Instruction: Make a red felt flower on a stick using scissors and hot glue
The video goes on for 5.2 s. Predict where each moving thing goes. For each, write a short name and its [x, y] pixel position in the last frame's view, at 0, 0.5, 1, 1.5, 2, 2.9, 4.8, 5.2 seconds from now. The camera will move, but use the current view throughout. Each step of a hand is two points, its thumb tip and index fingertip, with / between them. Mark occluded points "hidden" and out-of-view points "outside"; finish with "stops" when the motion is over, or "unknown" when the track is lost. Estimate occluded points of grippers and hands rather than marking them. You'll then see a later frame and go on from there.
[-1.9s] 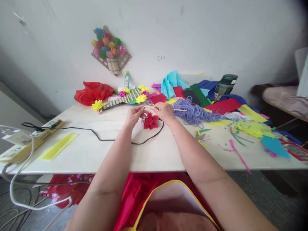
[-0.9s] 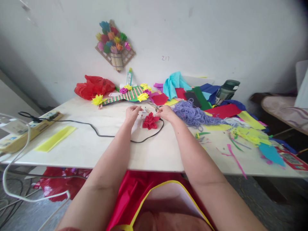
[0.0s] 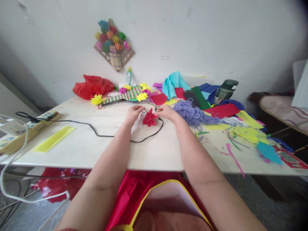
thin wooden stick: [159, 109] [158, 105] [158, 105] [159, 103] [156, 104] [160, 107] [165, 111] [165, 111]
left hand: [146, 107]/[144, 109] [148, 111]/[148, 103] [149, 114]/[150, 104] [149, 114]/[148, 105] [148, 115]/[149, 105] [149, 116]/[152, 110] [149, 110]/[146, 113] [149, 110]/[146, 113]
right hand: [156, 115]/[159, 115] [157, 110]/[163, 109] [156, 109]/[161, 109] [156, 105]/[159, 109] [156, 103]/[154, 105] [155, 109]/[151, 106] [153, 111]/[147, 109] [152, 111]/[147, 109]

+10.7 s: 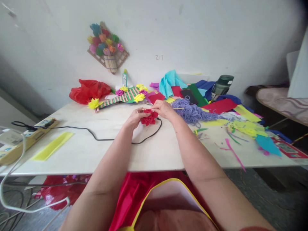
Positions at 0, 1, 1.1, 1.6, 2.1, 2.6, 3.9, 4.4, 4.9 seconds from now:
left hand: [152, 115]/[148, 112] [151, 113]/[147, 106] [151, 113]/[146, 105] [151, 113]/[146, 104] [149, 113]/[147, 107] [149, 113]/[147, 108] [147, 113]/[148, 109] [147, 113]/[148, 109] [149, 112]/[147, 106]

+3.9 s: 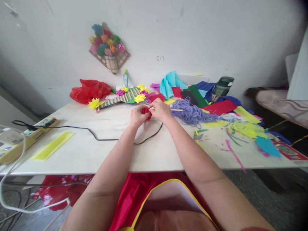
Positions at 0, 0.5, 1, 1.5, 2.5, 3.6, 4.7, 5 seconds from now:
left hand: [148, 114]/[149, 109] [148, 114]/[148, 109] [150, 112]/[148, 107] [147, 107]/[147, 107] [148, 106]/[144, 114] [149, 111]/[146, 106] stops

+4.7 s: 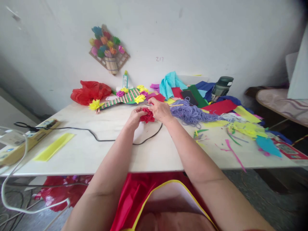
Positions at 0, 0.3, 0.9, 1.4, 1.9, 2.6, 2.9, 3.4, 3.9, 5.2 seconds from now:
red felt flower: [147, 116] [147, 115] [145, 113] [144, 113] [143, 112] [140, 111] stops
white hot glue gun: [140, 126] [140, 126] [140, 126] [140, 126] [140, 126] [140, 126] [140, 126] [140, 126] [140, 121] [154, 103]
left hand: [148, 113]/[148, 109] [148, 112]/[146, 108] [145, 112]/[144, 107] [145, 112]/[142, 106] [142, 111]/[141, 106] [140, 110]/[138, 105] [137, 109]/[134, 105] stops
right hand: [151, 107]/[147, 108] [149, 107]/[146, 108] [150, 108]/[146, 107] [149, 107]/[146, 108] [149, 108]/[148, 108] [153, 107]/[152, 108] [155, 105]/[154, 106] [162, 114]/[162, 115] [151, 117]/[150, 114] [153, 112]/[158, 111]

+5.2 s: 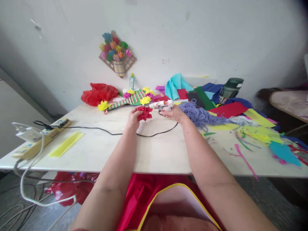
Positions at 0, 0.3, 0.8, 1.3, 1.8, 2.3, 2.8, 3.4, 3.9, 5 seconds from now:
red felt flower: [144, 113] [145, 113] [145, 114] [145, 114] [145, 113] [144, 113] [145, 113] [136, 110] [138, 109] [145, 112]
white hot glue gun: [162, 105] [161, 105] [161, 106] [160, 106] [159, 106] [159, 106] [161, 104] [170, 98] [149, 117] [145, 123]
left hand: [143, 111]/[141, 107] [143, 112]/[141, 108] [143, 111]/[142, 107] [144, 112]/[143, 107] [145, 111]/[142, 107] [144, 111]/[142, 107] [144, 111]/[141, 107] [134, 108]/[131, 106] [136, 107]/[132, 105] [144, 111]/[141, 106]
right hand: [159, 113]/[163, 113] [159, 113]/[164, 114] [159, 113]/[163, 114] [159, 114]/[160, 112] [159, 112]/[159, 109] [160, 112]/[161, 108] [159, 110]/[159, 108] [163, 103]/[166, 104] [155, 119]/[151, 114] [174, 117]/[172, 115]

